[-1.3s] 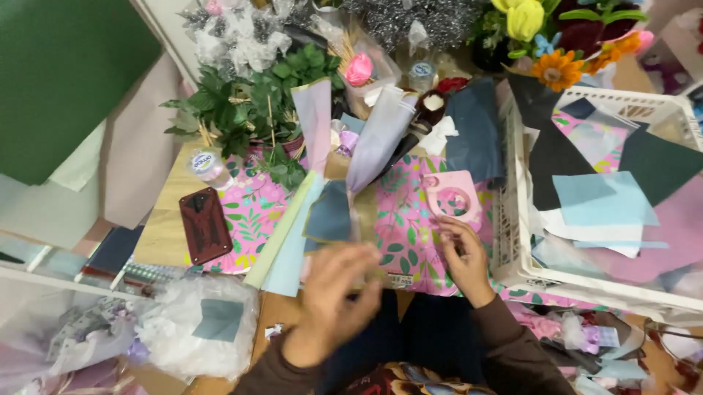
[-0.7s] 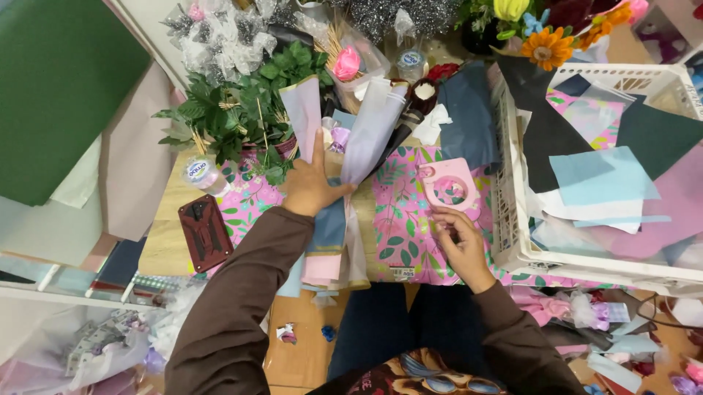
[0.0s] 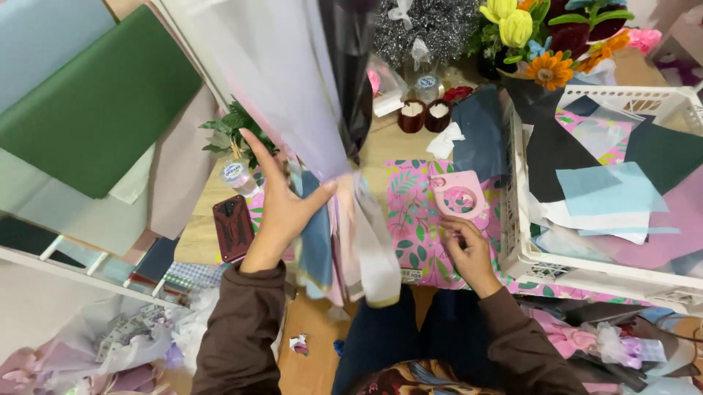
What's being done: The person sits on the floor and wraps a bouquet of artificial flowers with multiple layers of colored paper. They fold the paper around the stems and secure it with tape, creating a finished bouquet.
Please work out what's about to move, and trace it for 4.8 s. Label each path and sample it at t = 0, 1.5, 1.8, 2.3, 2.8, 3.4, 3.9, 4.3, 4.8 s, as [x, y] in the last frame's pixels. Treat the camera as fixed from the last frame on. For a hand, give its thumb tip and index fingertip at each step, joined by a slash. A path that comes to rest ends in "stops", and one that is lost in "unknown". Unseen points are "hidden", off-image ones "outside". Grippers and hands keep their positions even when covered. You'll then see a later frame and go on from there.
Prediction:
paper-wrapped bouquet: [330, 170] [404, 142] [443, 142] [433, 156] [373, 161] [372, 170] [397, 166] [402, 158] [402, 158]
stack of black, pink and assorted wrapping papers: [571, 154] [571, 154] [571, 154] [571, 154] [571, 154] [571, 154] [571, 154] [571, 154] [577, 131]
light blue paper sheet: [607, 191] [607, 191] [607, 191] [607, 191] [607, 191] [607, 191] [607, 191] [639, 182] outside
left hand: [342, 180]/[240, 124] [388, 179]/[376, 151] [409, 179]/[397, 146] [402, 194]/[387, 142] [375, 174]/[345, 143] [387, 175]/[334, 146] [393, 183]/[356, 155] [417, 247]/[410, 219] [471, 279]/[473, 254]
right hand: [446, 235]/[440, 226] [429, 142]/[436, 126] [463, 131]/[463, 121] [444, 147]/[445, 133] [425, 195]/[440, 163] [515, 305]/[497, 275] [664, 197]/[666, 184] [640, 224]/[651, 211] [550, 203]/[559, 156]

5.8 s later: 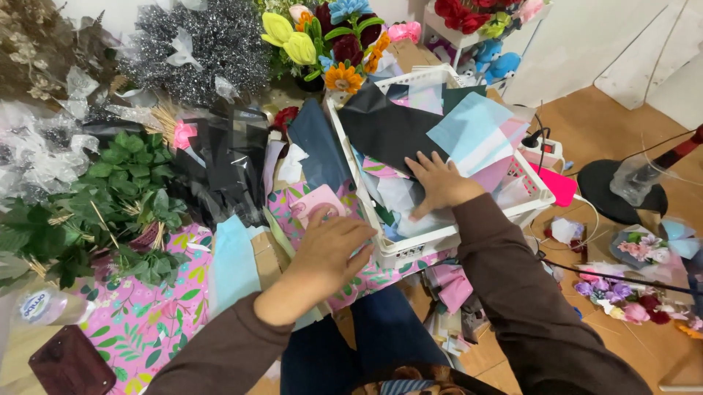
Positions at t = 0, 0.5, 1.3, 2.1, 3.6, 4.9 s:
stack of black, pink and assorted wrapping papers: [393, 129] [430, 118] [408, 125] [434, 115] [417, 127] [418, 118]
left hand: [375, 246]/[375, 236] [367, 198]/[366, 204] [444, 213]/[434, 188] [399, 138]/[394, 149] [405, 189]/[397, 150] [415, 200]/[434, 176]
right hand: [410, 221]/[407, 161] [452, 145]/[456, 142] [410, 174]/[436, 168] [451, 134]/[445, 147] [429, 153]/[434, 147] [433, 161]/[440, 139]

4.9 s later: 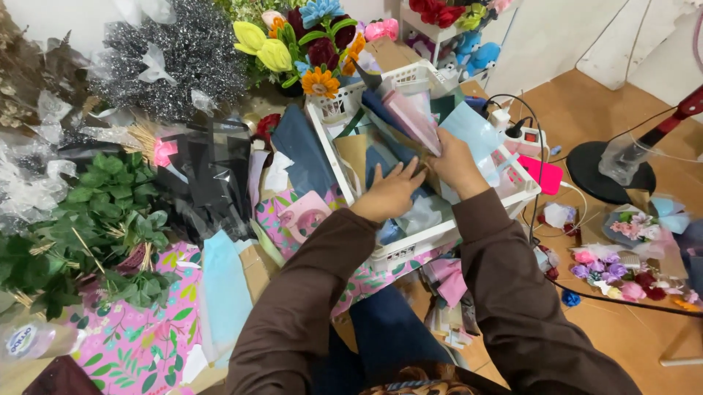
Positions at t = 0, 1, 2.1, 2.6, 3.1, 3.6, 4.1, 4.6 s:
slate-blue gold-edged paper sheet: [384, 170] [366, 119] [366, 108] [380, 135] [415, 124] [323, 167] [334, 281] [309, 308]
stack of black, pink and assorted wrapping papers: [404, 115] [436, 93] [442, 91] [438, 95] [437, 84] [369, 146] [341, 174] [341, 174]
left hand: [408, 198]/[425, 172] [343, 128]/[338, 126] [347, 98]/[347, 88] [398, 186]/[400, 168] [390, 88]/[391, 90] [277, 158]/[284, 135] [310, 352]/[307, 357] [291, 349]/[307, 346]
right hand: [423, 157]/[428, 134] [447, 137]/[450, 125] [451, 137]/[455, 119] [448, 138]/[451, 122] [448, 138]/[450, 121] [398, 177]/[394, 144] [392, 242]/[338, 255] [370, 253]/[349, 233]

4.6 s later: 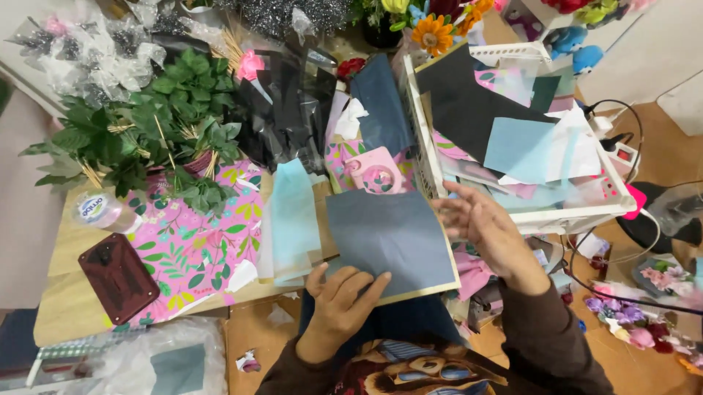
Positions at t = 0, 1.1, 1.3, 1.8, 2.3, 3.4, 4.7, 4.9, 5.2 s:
pink tape dispenser: [375, 173] [375, 173] [375, 173] [375, 173] [375, 173] [372, 172] [372, 217] [394, 205] [376, 166]
slate-blue gold-edged paper sheet: [390, 244] [392, 259] [390, 254] [383, 276] [369, 275] [324, 327] [397, 296] [372, 299] [326, 215]
left hand: [367, 276]/[387, 277] [391, 281]/[370, 234] [407, 294]/[379, 239] [374, 249]/[360, 232] [355, 242]/[352, 235] [305, 272]/[298, 290] [402, 256]/[395, 257] [374, 256]/[368, 254] [319, 170]/[310, 168]
right hand: [476, 206]/[444, 184] [403, 266]/[392, 235] [401, 254]/[389, 231] [395, 243]/[406, 209] [383, 240]/[381, 220] [376, 201]/[367, 180] [389, 253]/[393, 221] [410, 228]/[410, 198] [393, 187]/[386, 168]

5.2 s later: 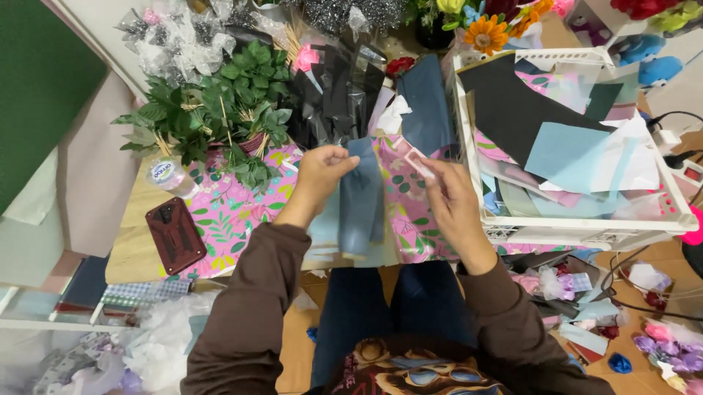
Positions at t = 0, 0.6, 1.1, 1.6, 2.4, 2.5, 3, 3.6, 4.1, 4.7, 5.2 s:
pink tape dispenser: [414, 160] [372, 149] [363, 148] [367, 149] [364, 150] [365, 151] [365, 151] [363, 154] [363, 155] [394, 138] [418, 125]
slate-blue gold-edged paper sheet: [360, 200] [363, 191] [370, 187] [368, 185] [370, 182] [370, 182] [370, 182] [370, 182] [378, 196] stops
left hand: [359, 160]/[350, 157] [352, 160]/[342, 156] [356, 161]/[345, 153] [354, 158]/[356, 150] [351, 146]/[349, 149] [346, 145]/[345, 148] [325, 152]/[323, 156] [322, 153]/[324, 146] [359, 181]/[348, 156] [366, 186]/[362, 163] [366, 185]/[362, 165]
right hand: [428, 179]/[422, 160] [373, 136]/[377, 140] [361, 133]/[370, 139] [362, 135]/[372, 140] [363, 135]/[371, 141] [365, 136]/[373, 141] [366, 138]/[369, 140] [362, 143]/[367, 145] [359, 146]/[362, 146] [352, 148]/[356, 146] [378, 139]/[382, 144]

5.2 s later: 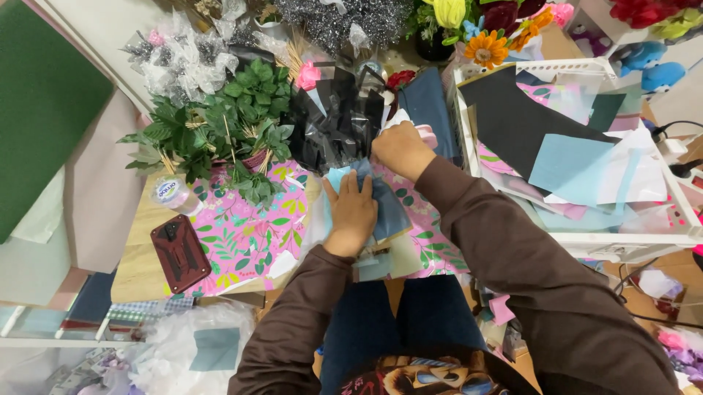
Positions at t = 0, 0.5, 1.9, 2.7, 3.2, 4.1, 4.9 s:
paper-wrapped bouquet: [343, 159] [346, 159] [328, 174] [337, 197] [335, 202] [317, 212] [314, 217]
pink tape dispenser: [423, 136] [416, 147] [414, 160] [445, 200] [436, 217] [404, 181] [404, 181]
slate-blue gold-edged paper sheet: [388, 208] [389, 205] [365, 252] [370, 281] [361, 290] stops
left hand: [372, 197]/[367, 177] [380, 187]/[371, 169] [348, 194]/[287, 170] [355, 215]/[289, 181] [358, 221]/[289, 184] [345, 227]/[272, 201] [344, 234]/[274, 209]
right hand: [383, 151]/[387, 156] [377, 163]/[381, 165] [391, 194]/[385, 188] [462, 202]/[454, 191] [458, 203]/[450, 198] [395, 222]/[380, 210] [394, 205]/[393, 213]

